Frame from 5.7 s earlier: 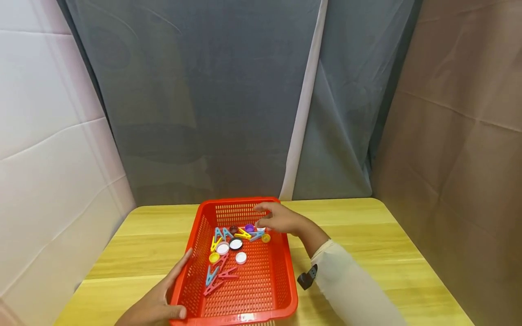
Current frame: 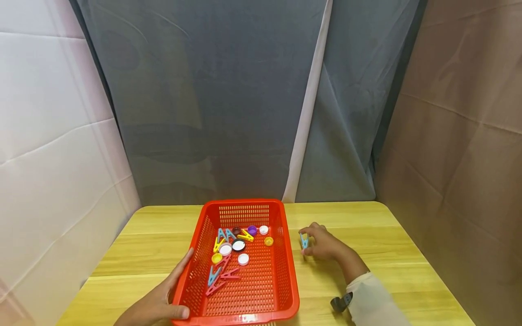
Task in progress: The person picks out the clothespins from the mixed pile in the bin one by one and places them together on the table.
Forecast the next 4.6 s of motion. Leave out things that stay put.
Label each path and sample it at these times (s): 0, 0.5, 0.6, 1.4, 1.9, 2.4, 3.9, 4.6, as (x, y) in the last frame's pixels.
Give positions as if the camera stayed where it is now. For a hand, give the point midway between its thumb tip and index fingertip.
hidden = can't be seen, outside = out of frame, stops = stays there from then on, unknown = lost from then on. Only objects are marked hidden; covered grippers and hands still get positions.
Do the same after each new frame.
right hand: (288, 241) (285, 249) (285, 249) (284, 249) (284, 249) (284, 249) (285, 218) (248, 183)

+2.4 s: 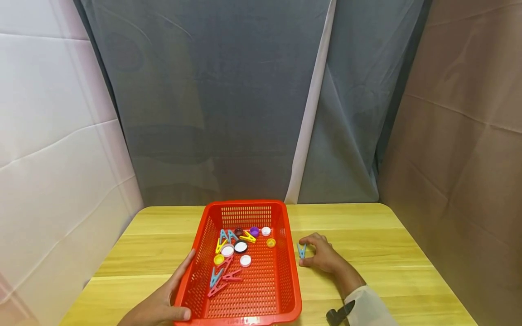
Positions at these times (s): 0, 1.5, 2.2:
right hand: (287, 251) (288, 219) (250, 184)

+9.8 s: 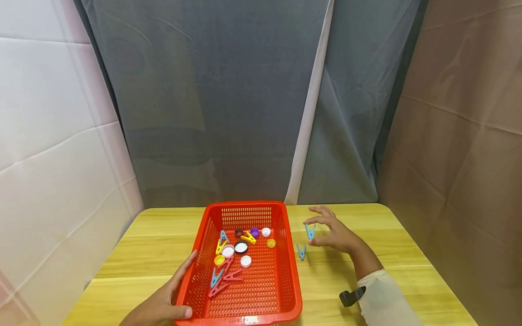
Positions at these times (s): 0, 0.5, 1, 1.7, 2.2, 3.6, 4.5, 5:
light blue clothespin: (311, 233) (314, 244) (313, 250) stops
right hand: (294, 233) (299, 243) (299, 248) (297, 250) (297, 251) (298, 252) (302, 243) (294, 226)

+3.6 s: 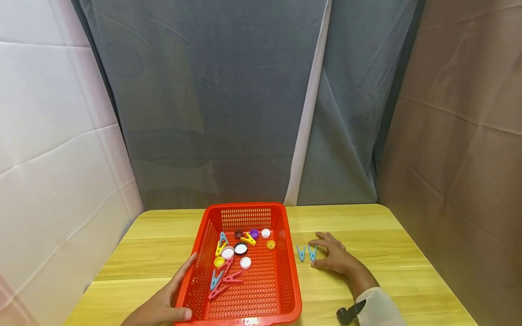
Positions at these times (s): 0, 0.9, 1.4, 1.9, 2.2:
right hand: (298, 253) (301, 243) (294, 227) (270, 212) (257, 201)

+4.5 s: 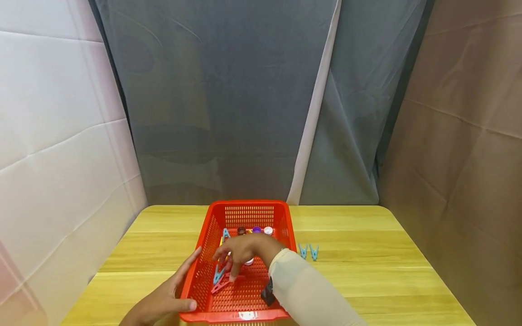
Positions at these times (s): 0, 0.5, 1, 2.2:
light blue clothespin: (219, 273) (219, 273) (218, 274) (221, 258)
right hand: (211, 269) (209, 273) (209, 274) (208, 258)

